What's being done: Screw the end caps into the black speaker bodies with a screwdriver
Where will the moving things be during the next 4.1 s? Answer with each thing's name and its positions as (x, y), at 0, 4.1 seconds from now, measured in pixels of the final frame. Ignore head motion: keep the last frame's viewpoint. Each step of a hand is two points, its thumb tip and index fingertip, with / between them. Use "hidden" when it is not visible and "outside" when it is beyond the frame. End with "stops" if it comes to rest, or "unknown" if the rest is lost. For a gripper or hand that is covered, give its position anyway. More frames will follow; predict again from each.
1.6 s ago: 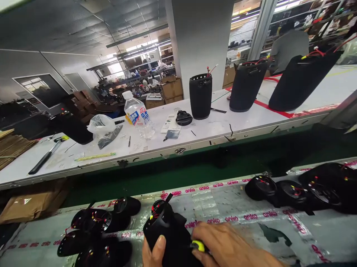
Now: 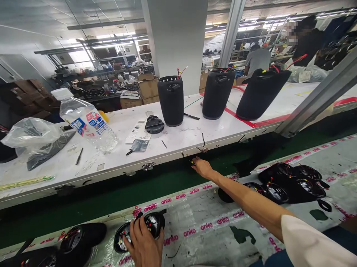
yellow and black screwdriver: (194, 162) outside
black speaker body: (152, 226) (148, 242)
left hand: (155, 225)/(144, 217) outside/(142, 266)
right hand: (190, 169)/(191, 163) outside

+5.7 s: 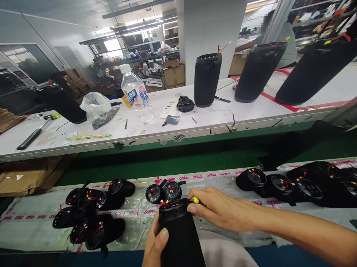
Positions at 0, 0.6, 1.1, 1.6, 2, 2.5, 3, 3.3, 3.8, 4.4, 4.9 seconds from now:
yellow and black screwdriver: (195, 200) (193, 215) (194, 217) (193, 213) (191, 217) (192, 219) (190, 218) (191, 217) (192, 216) (199, 202) (190, 219)
left hand: (164, 225)/(169, 206) (169, 229)/(171, 201) (171, 227)/(171, 204) (169, 224)/(169, 203) (175, 225)/(167, 204) (178, 225)/(167, 204) (179, 223)/(167, 205) (180, 223)/(169, 205) (169, 225)/(168, 204) (165, 229)/(165, 205) (171, 229)/(163, 204)
right hand: (188, 206)/(194, 210) (188, 225)/(198, 218) (189, 225)/(198, 216) (186, 219)/(192, 214) (186, 223)/(196, 218) (188, 224)/(197, 217) (189, 221)/(195, 217) (193, 220)/(197, 218) (188, 221)/(196, 215) (190, 209)/(192, 207) (185, 227)/(193, 217)

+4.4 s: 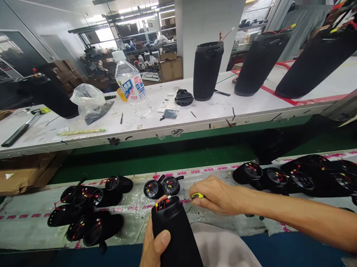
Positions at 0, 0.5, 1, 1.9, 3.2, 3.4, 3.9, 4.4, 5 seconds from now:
yellow and black screwdriver: (198, 196) (189, 213) (189, 214) (186, 211) (185, 214) (186, 214) (186, 214) (185, 210) (182, 215)
left hand: (164, 224)/(164, 200) (171, 223)/(162, 199) (178, 221)/(164, 203) (167, 217)/(166, 197) (170, 219)/(156, 200) (172, 219)/(157, 200) (173, 218)/(160, 199) (163, 215)/(159, 199) (163, 217)/(152, 204)
right hand: (190, 204)/(191, 201) (185, 221)/(192, 210) (188, 217)/(195, 211) (185, 217)/(191, 208) (186, 213)/(192, 210) (191, 210)/(193, 210) (188, 213)/(192, 208) (180, 216)/(184, 208) (181, 222)/(188, 221)

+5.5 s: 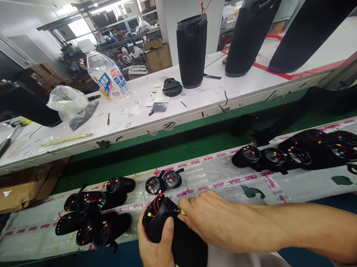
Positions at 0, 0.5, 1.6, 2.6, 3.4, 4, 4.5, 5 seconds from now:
yellow and black screwdriver: (182, 212) (183, 214) (188, 204) (190, 207) (188, 196) (186, 196) (186, 203) (192, 198)
black speaker body: (177, 234) (175, 232) (177, 225) (177, 226) (180, 229) (179, 228) (179, 227) (167, 225)
left hand: (164, 212)/(147, 206) (168, 211)/(147, 206) (150, 207)/(150, 199) (155, 214)/(167, 210) (166, 217)/(168, 216) unknown
right hand: (186, 216)/(190, 218) (188, 218)/(192, 223) (183, 250)/(177, 198) (189, 217)/(184, 210) (201, 197)/(196, 203) (194, 200)/(191, 202) (184, 207)/(186, 198) (184, 219)/(183, 206)

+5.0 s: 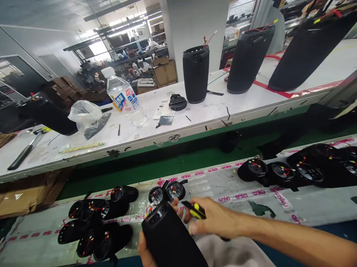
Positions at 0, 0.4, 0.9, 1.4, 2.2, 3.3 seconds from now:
yellow and black screwdriver: (196, 211) (186, 220) (190, 222) (188, 224) (190, 221) (198, 222)
black speaker body: (170, 239) (170, 218) (170, 240) (178, 245) (181, 248) hidden
left hand: (142, 227)/(165, 209) (156, 216)/(149, 206) (145, 227)/(159, 208) (163, 233)/(160, 209) (167, 230)/(165, 207) unknown
right hand: (188, 233)/(187, 219) (181, 247)/(176, 211) (181, 250)/(180, 215) (188, 229)/(193, 227) (189, 224)/(194, 222) (192, 227)/(196, 221)

